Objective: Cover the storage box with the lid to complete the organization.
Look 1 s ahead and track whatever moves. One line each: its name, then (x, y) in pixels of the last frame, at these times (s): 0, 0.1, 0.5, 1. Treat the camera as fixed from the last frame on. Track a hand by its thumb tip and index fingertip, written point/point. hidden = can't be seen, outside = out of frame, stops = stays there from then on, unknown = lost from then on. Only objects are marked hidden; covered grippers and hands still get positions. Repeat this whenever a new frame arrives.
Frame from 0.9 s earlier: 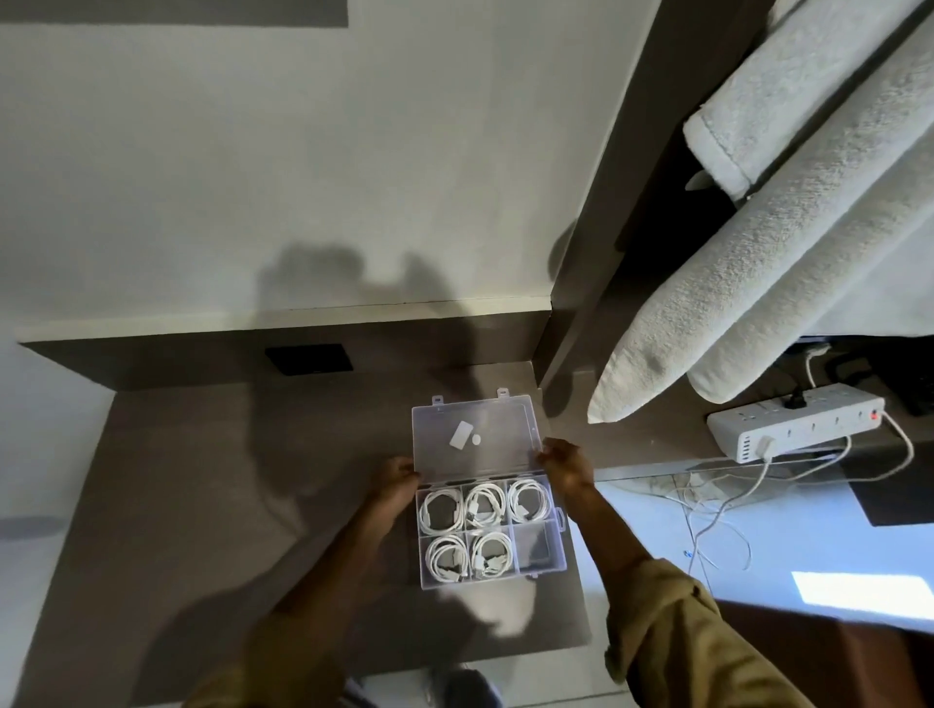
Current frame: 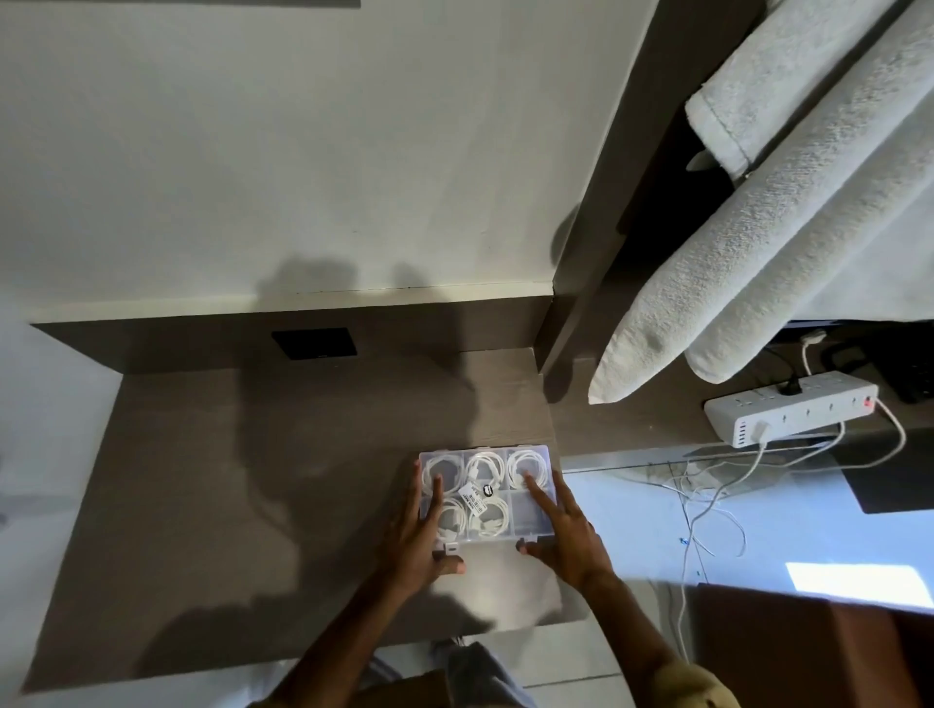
clear plastic storage box with hinged lid: (486, 495) (486, 496) (486, 493) (479, 397)
left hand: (469, 564)/(435, 475) (468, 555)/(435, 474) (456, 580)/(430, 504) (442, 434)/(433, 392)
right hand: (517, 550)/(529, 476) (516, 548)/(528, 475) (514, 537)/(529, 471) (521, 437)/(526, 400)

